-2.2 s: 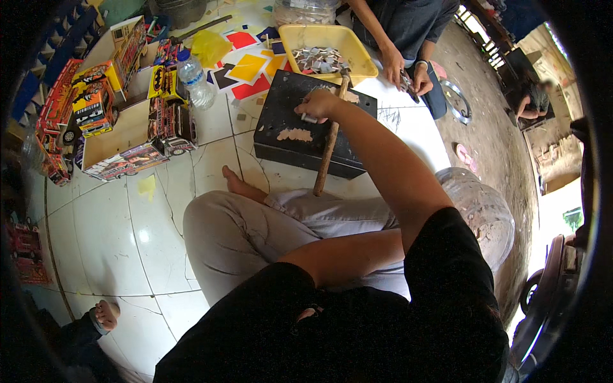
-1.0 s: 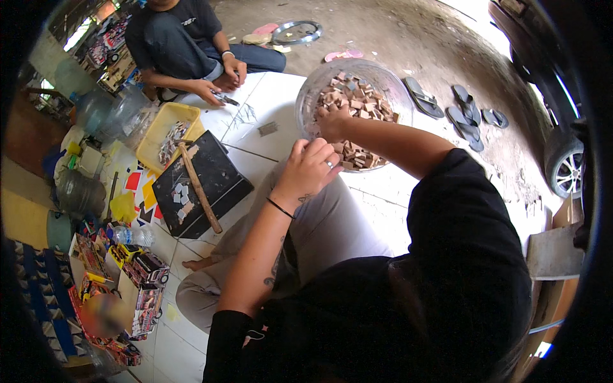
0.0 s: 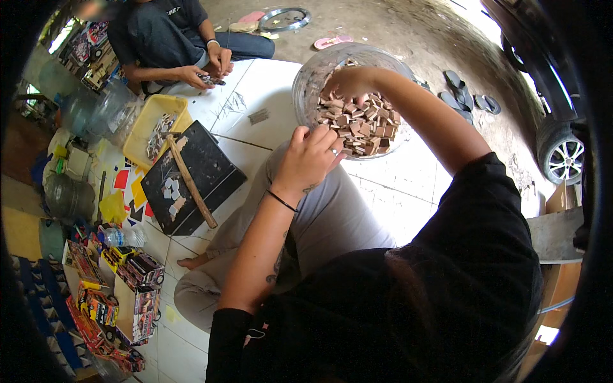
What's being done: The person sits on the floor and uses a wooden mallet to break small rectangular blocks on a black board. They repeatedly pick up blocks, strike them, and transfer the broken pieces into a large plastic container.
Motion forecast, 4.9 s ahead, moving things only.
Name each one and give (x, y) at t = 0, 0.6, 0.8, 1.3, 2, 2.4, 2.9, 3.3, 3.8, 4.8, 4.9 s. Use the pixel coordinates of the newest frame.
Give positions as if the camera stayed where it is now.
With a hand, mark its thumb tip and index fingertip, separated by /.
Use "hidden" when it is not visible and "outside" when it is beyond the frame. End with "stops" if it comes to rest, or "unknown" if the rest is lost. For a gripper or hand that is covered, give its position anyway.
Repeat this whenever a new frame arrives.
right hand: (338, 98)/(322, 99) (310, 76)/(316, 70) (307, 89)/(306, 83) (316, 60)/(320, 65) (310, 87)/(304, 80) (307, 75)/(310, 71) (321, 61)/(318, 64) (304, 76)/(305, 75) (298, 86)/(300, 86) (307, 93)/(304, 92) (306, 92)/(303, 90)

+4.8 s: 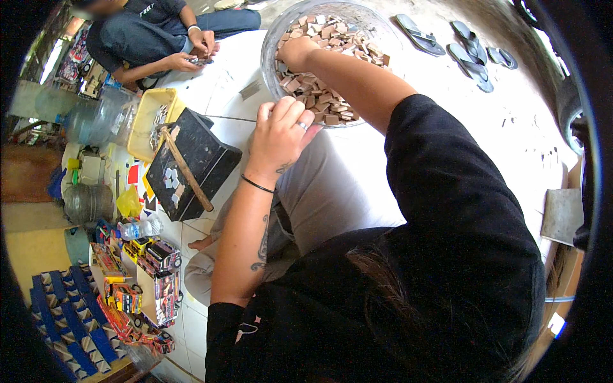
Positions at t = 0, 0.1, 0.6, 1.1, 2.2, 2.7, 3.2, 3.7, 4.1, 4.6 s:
handful of small grey square pieces: hidden hidden (308, 42) (308, 55) hidden hidden (311, 40) hidden hidden hidden
right hand: (290, 60)/(288, 58) (289, 59)/(287, 57) (286, 39)/(285, 39) (274, 50)/(280, 53) (282, 73)/(282, 61) (288, 73)/(287, 63) (291, 36)/(286, 43) (288, 55)/(299, 53) (292, 75)/(289, 65) (300, 70)/(293, 60)

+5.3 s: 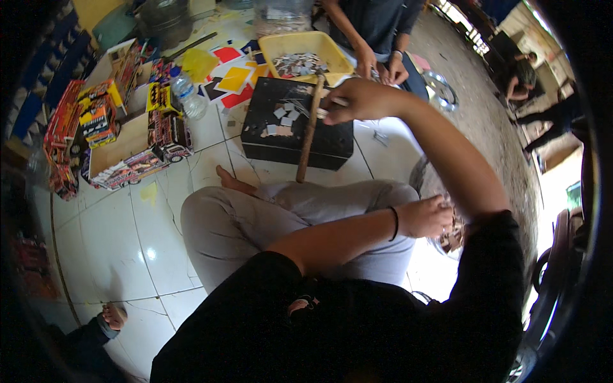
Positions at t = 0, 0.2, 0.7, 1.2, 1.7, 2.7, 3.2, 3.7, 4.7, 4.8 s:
clear plastic container of wooden pieces: (445, 206) (470, 188) (470, 185) (457, 201) (462, 211) (462, 215) (462, 215) (462, 211) stops
handful of small grey square pieces: (328, 110) (286, 106) (274, 109) hidden hidden hidden hidden hidden hidden hidden
left hand: (437, 228)/(436, 225) (431, 232)/(434, 230) (436, 235)/(442, 234) (437, 234)/(442, 231) (422, 231)/(428, 224) (423, 234)/(429, 228) (424, 233)/(426, 227) (424, 230)/(429, 226) stops
right hand: (325, 125)/(329, 112) (286, 117)/(293, 106) (271, 107)/(273, 99) (500, 182)/(494, 171) (470, 217)/(469, 205) (439, 246)/(438, 243) (458, 217)/(451, 219) (456, 174)/(459, 171) (460, 174)/(461, 172) (460, 177)/(461, 174)

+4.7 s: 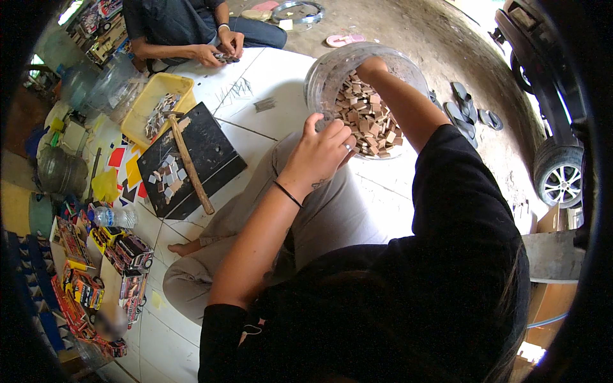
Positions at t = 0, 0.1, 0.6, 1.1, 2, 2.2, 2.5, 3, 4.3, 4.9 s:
clear plastic container of wooden pieces: (366, 100) (366, 100) (365, 100) (362, 96) (363, 101) (364, 100) (365, 100) (365, 101) (368, 79) (354, 96)
left hand: (344, 151)/(346, 147) (346, 151)/(347, 146) (346, 150)/(348, 145) (348, 146)/(348, 141) (353, 151)/(349, 144) (353, 152)/(349, 142) (352, 150)/(349, 143) (352, 152)/(349, 144) (373, 141)/(373, 134) (356, 144)/(362, 131)
right hand: (356, 66)/(358, 63) (361, 67)/(361, 63) (360, 69)/(361, 68) (351, 63)/(354, 60) (368, 91)/(366, 91) (366, 102)/(373, 96) (366, 111)/(371, 101) (362, 99)/(363, 96) (146, 159)/(160, 157) (372, 82)/(365, 86)

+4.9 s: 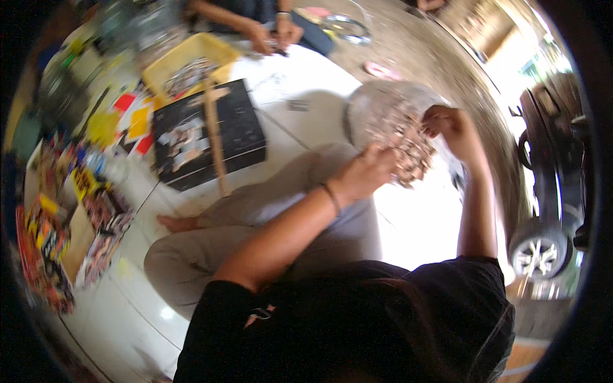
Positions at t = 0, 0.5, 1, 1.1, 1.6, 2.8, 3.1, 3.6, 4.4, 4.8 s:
clear plastic container of wooden pieces: (399, 131) (409, 136) (410, 139) stops
handful of small grey and brown square pieces: hidden hidden hidden hidden hidden (426, 146) hidden hidden (419, 132) hidden
left hand: (386, 173)/(395, 163) (375, 180)/(375, 173) (375, 182)/(376, 174) (375, 181)/(376, 174) (376, 180)/(378, 172) stops
right hand: (427, 127)/(418, 128) (422, 155)/(412, 153) (403, 151)/(399, 139) (392, 155)/(392, 141) (389, 155)/(386, 147) (422, 131)/(413, 137) (401, 158)/(403, 152) (406, 122)/(406, 127) (407, 112)/(399, 120) (400, 160)/(401, 153)

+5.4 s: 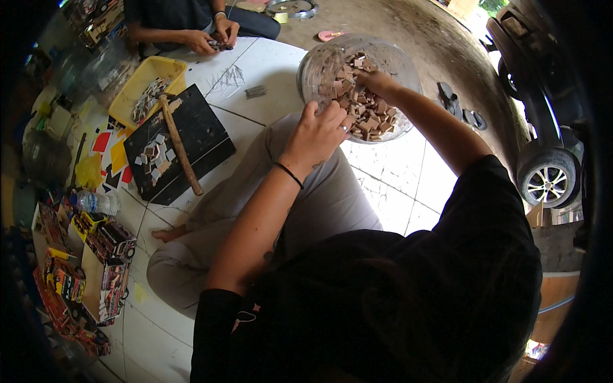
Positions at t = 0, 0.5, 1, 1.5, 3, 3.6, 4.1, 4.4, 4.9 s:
handful of small grey and brown square pieces: hidden hidden hidden (377, 85) (376, 72) hidden hidden hidden hidden
right hand: (357, 80)/(357, 88) (375, 98)/(378, 94) (370, 90)/(373, 93) (387, 65)/(371, 58) (374, 50)/(366, 56) (385, 105)/(385, 101) (381, 99)/(382, 97) (388, 101)/(384, 91) (373, 97)/(376, 99)

